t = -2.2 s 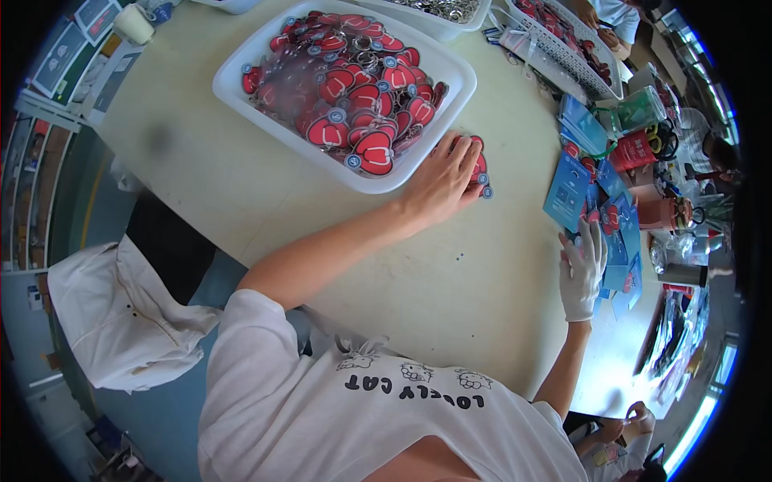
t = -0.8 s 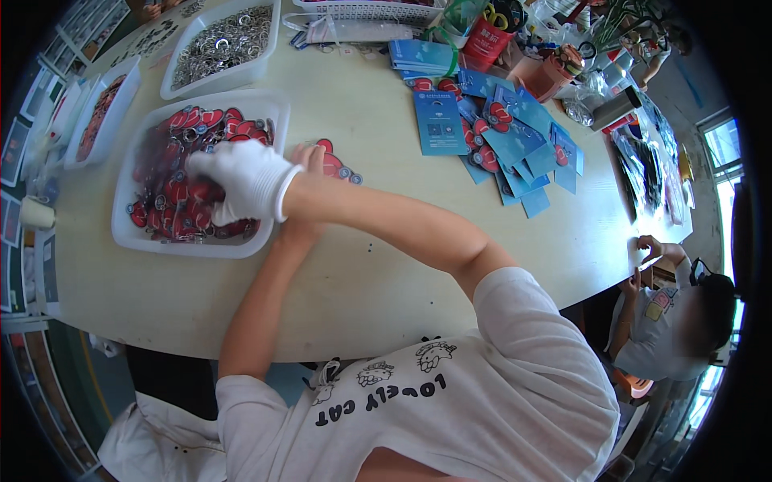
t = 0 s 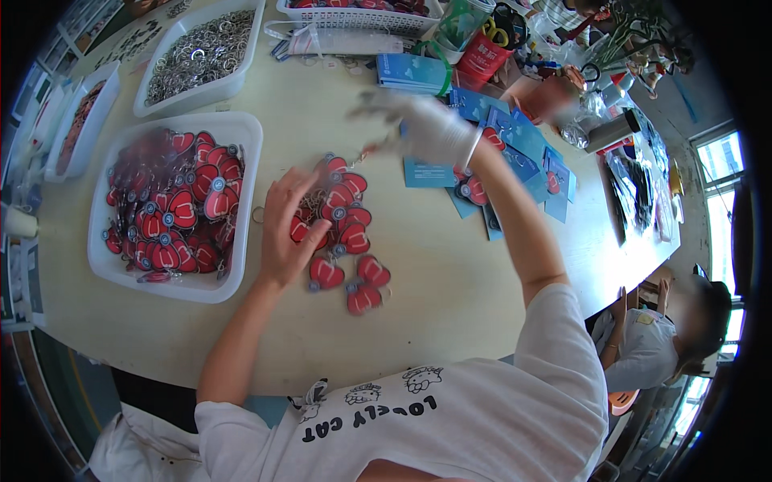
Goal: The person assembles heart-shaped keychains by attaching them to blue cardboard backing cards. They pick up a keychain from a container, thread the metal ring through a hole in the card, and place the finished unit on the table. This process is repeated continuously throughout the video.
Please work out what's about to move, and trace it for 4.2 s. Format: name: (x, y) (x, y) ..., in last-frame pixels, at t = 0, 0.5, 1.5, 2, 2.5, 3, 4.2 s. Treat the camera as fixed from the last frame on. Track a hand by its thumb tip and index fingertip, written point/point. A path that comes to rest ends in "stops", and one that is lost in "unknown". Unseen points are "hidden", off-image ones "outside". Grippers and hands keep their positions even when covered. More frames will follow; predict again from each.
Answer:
stack of blue backing cards: (411, 72) (409, 73) (418, 285) (418, 319) (402, 320) stops
blue backing card: hidden hidden hidden hidden (395, 329) (344, 280) (395, 238)
red heart keychain: hidden hidden hidden hidden hidden (388, 234) (424, 256)
left hand: (324, 219)/(312, 175) (394, 316)/(410, 287) (335, 200)/(329, 190) (410, 335)/(396, 282) (390, 324)/(376, 301) (323, 272)/(324, 250) (402, 227)/(400, 204)
right hand: (372, 152)/(355, 112) (428, 94)/(420, 51) (405, 317)/(452, 290) (377, 255)/(387, 236) (365, 259)/(373, 244) (381, 240)/(379, 226) (423, 217)/(435, 202)

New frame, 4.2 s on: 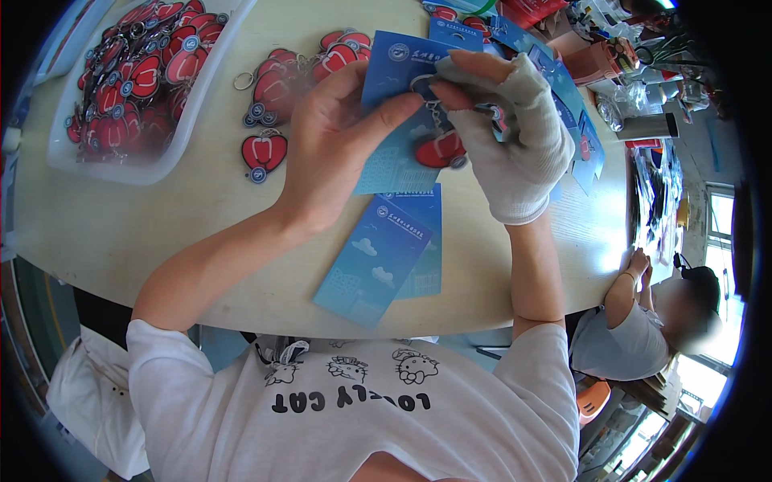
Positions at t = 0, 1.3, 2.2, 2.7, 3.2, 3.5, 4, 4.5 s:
blue backing card: hidden (370, 262) (366, 185) (414, 120) (432, 120) (441, 129) (428, 135) (542, 117)
red heart keychain: hidden (320, 145) (435, 126) (423, 173) (417, 179) (429, 193) (412, 201) (512, 94)
left hand: (414, 100)/(416, 73) (366, 254)/(340, 188) (339, 186)/(337, 161) (413, 121)/(406, 78) (423, 114)/(426, 84) (433, 111)/(437, 80) (420, 105)/(413, 62) (391, 254)/(374, 186)
right hand: (446, 96)/(472, 66) (470, 91)/(465, 75) (463, 107)/(458, 98) (455, 100)/(452, 81) (462, 97)/(463, 63) (475, 93)/(460, 70) (454, 111)/(465, 53) (560, 75)/(567, 54)

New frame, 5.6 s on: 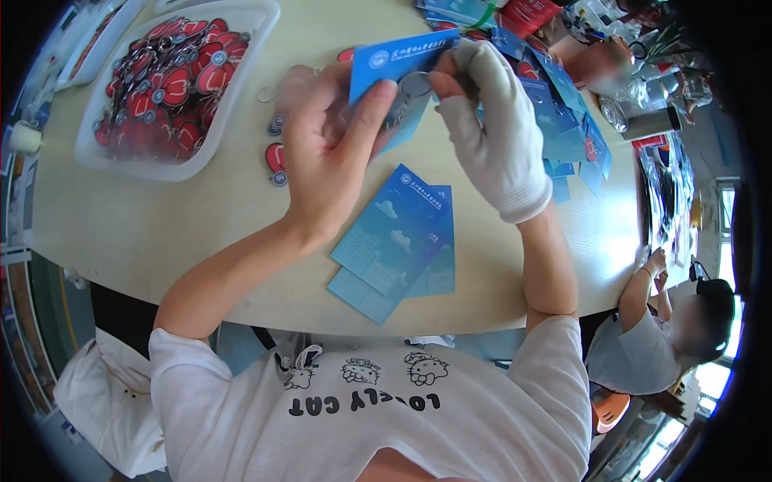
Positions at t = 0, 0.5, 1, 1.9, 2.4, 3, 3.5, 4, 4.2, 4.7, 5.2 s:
blue backing card: (398, 87) (417, 100) (424, 126) (545, 128) (545, 128) (545, 128) hidden hidden hidden hidden hidden
red heart keychain: (392, 124) (405, 155) (404, 168) (516, 125) (516, 125) (516, 125) hidden hidden hidden hidden hidden
blue backing card: (388, 227) (388, 227) (388, 227) (392, 222) (293, 117) (349, 58) (378, 62) (419, 102) (415, 102) (420, 100) (568, 117)
red heart keychain: hidden hidden hidden (404, 95) (416, 124) (437, 129) (470, 126) (442, 124) (437, 127) (411, 140) (542, 114)
blue backing card: hidden hidden hidden hidden (394, 207) (394, 207) (394, 207) (394, 207) (394, 207) (394, 207) (432, 209)
left hand: (386, 85)/(383, 75) (412, 96)/(418, 69) (419, 106)/(406, 48) (384, 200)/(377, 175) (274, 94)/(280, 62) outside (364, 41)/(370, 28) (416, 85)/(421, 68) (419, 90)/(424, 75) (404, 81)/(408, 52) (419, 224)/(420, 169)
right hand: (443, 98)/(453, 69) (456, 89)/(483, 35) (449, 88)/(463, 19) (395, 106)/(395, 86) (411, 134)/(413, 115) (438, 135)/(432, 124) (469, 90)/(460, 83) (467, 85)/(453, 70) (463, 88)/(450, 70) (443, 94)/(444, 66) (562, 85)/(567, 60)

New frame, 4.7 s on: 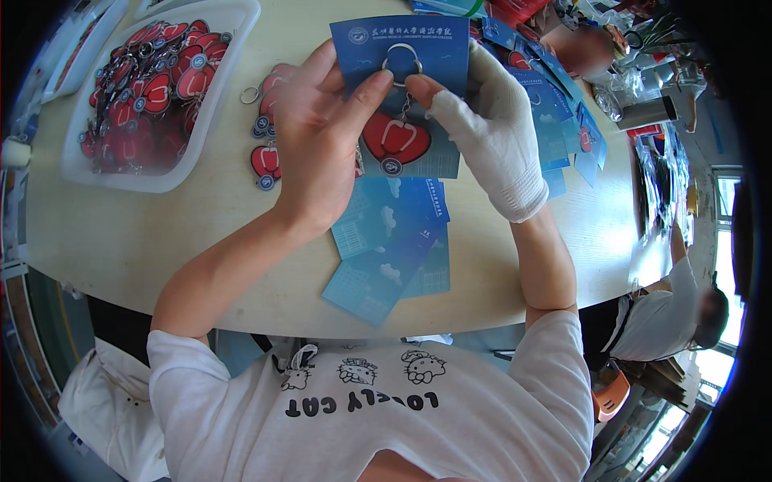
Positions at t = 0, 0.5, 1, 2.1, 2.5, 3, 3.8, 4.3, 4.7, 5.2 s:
blue backing card: (404, 96) (561, 106) (561, 131) hidden hidden hidden hidden hidden hidden hidden
red heart keychain: (396, 139) (534, 103) (538, 105) hidden hidden hidden hidden hidden hidden hidden
blue backing card: (384, 211) (422, 207) (388, 185) (435, 99) (425, 96) (439, 104) (438, 113) (437, 121) (449, 123) (570, 104)
red heart keychain: (437, 127) (437, 127) (432, 128) (448, 135) (425, 141) (432, 155) (437, 170) (441, 182) (435, 174) (520, 108)
left hand: (386, 76)/(389, 45) (410, 222)/(409, 165) (389, 164)/(385, 138) (441, 94)/(442, 76) (422, 73)/(425, 64) (424, 82)/(434, 75) (435, 94)/(430, 59) (428, 103)/(443, 95) (447, 102)/(439, 48) (411, 139)/(408, 92)
right hand: (428, 87)/(428, 58) (555, 74)/(558, 47) (448, 168)/(438, 144) (476, 89)/(478, 76) (487, 81)/(476, 67) (483, 81)/(479, 48) (481, 94)/(485, 50) (482, 96)/(499, 45) (480, 95)/(496, 44) (593, 84)/(590, 44)

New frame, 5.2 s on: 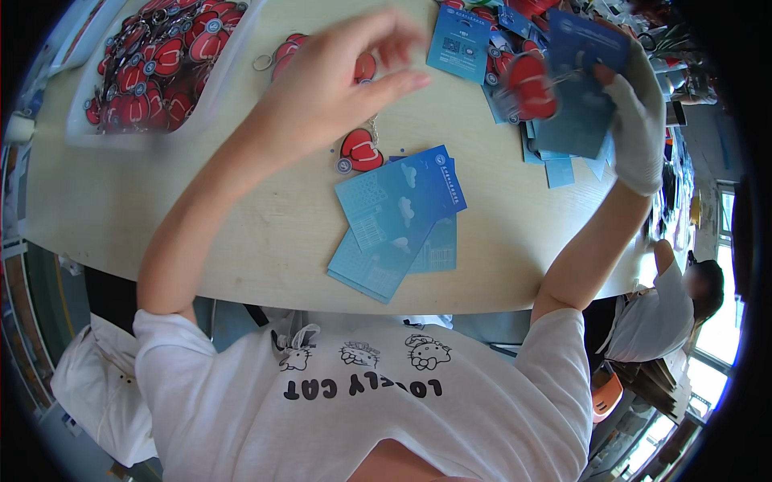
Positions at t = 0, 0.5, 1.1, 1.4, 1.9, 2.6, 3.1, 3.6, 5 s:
blue backing card: (579, 87) (571, 117) hidden hidden hidden hidden hidden hidden hidden
red heart keychain: (530, 87) (549, 79) hidden hidden hidden hidden hidden hidden hidden
blue backing card: (401, 195) (413, 202) (375, 30) (436, 50) (449, 45) (434, 80) (560, 85) (561, 82) hidden
red heart keychain: hidden (341, 108) (482, 89) (452, 97) (430, 106) (422, 140) (524, 83) (542, 95) hidden
blue backing card: hidden hidden (384, 242) (384, 242) (384, 242) (384, 242) (384, 242) (374, 236) (451, 82)
red heart keychain: (361, 149) (361, 149) (361, 149) (361, 149) (361, 149) (361, 149) (361, 149) (377, 112) (462, 121)
left hand: (422, 105)/(420, 61) (417, 202)/(411, 163) (358, 15)/(356, 9) (436, 44)/(428, 22) (432, 38)/(438, 21) (422, 44)/(415, 19) (402, 216)/(391, 157) (382, 202)/(374, 162) (447, 68)/(447, 40)
right hand: (602, 69)/(600, 32) (387, 96)/(389, 78) (496, 49)/(484, 39) (474, 40)/(467, 27) (469, 32)/(467, 7) (458, 72)/(449, 17) (576, 51)/(584, 30) (381, 114)/(380, 106) (479, 52)/(480, 27)

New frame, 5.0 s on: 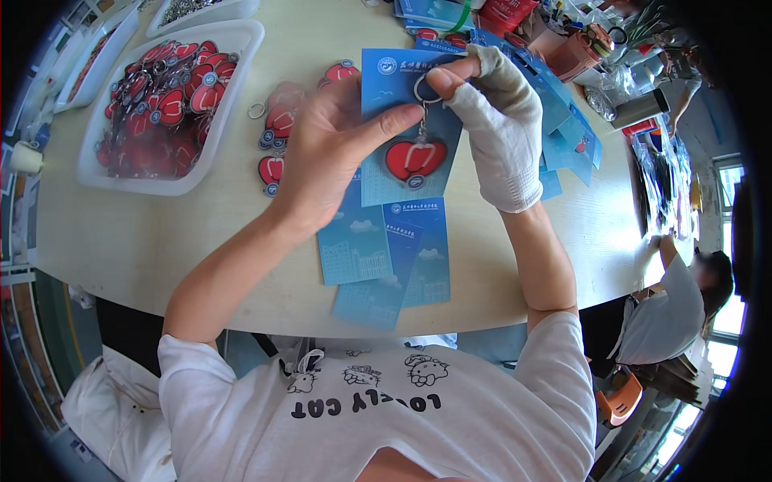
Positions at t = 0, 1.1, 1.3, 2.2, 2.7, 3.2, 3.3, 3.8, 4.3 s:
blue backing card: (407, 127) (409, 127) (405, 125) (519, 138) (519, 138) (519, 138) hidden hidden hidden
red heart keychain: (415, 160) (399, 177) (399, 181) (480, 138) (480, 138) (480, 138) (480, 138) hidden hidden
blue backing card: (353, 239) (353, 239) (353, 239) (346, 232) (347, 214) (370, 247) (373, 246) (388, 89) (411, 81)
red heart keychain: hidden hidden hidden (333, 111) (342, 107) (382, 120) (389, 129) (373, 144) (404, 142)
left hand: (412, 110)/(411, 83) (399, 103)/(409, 80) (401, 95)/(399, 60) (349, 221)/(333, 181) (344, 191)/(340, 168) (353, 198)/(348, 194) (356, 193)/(350, 185) (374, 50)/(366, 63) (403, 80)/(414, 59)
right hand: (442, 89)/(442, 64) (440, 106)/(437, 67) (439, 107)/(434, 61) (373, 105)/(377, 88) (358, 105)/(349, 91) (402, 81)/(395, 70) (425, 68)/(417, 56) (429, 98)/(428, 89) (455, 72)/(465, 38)

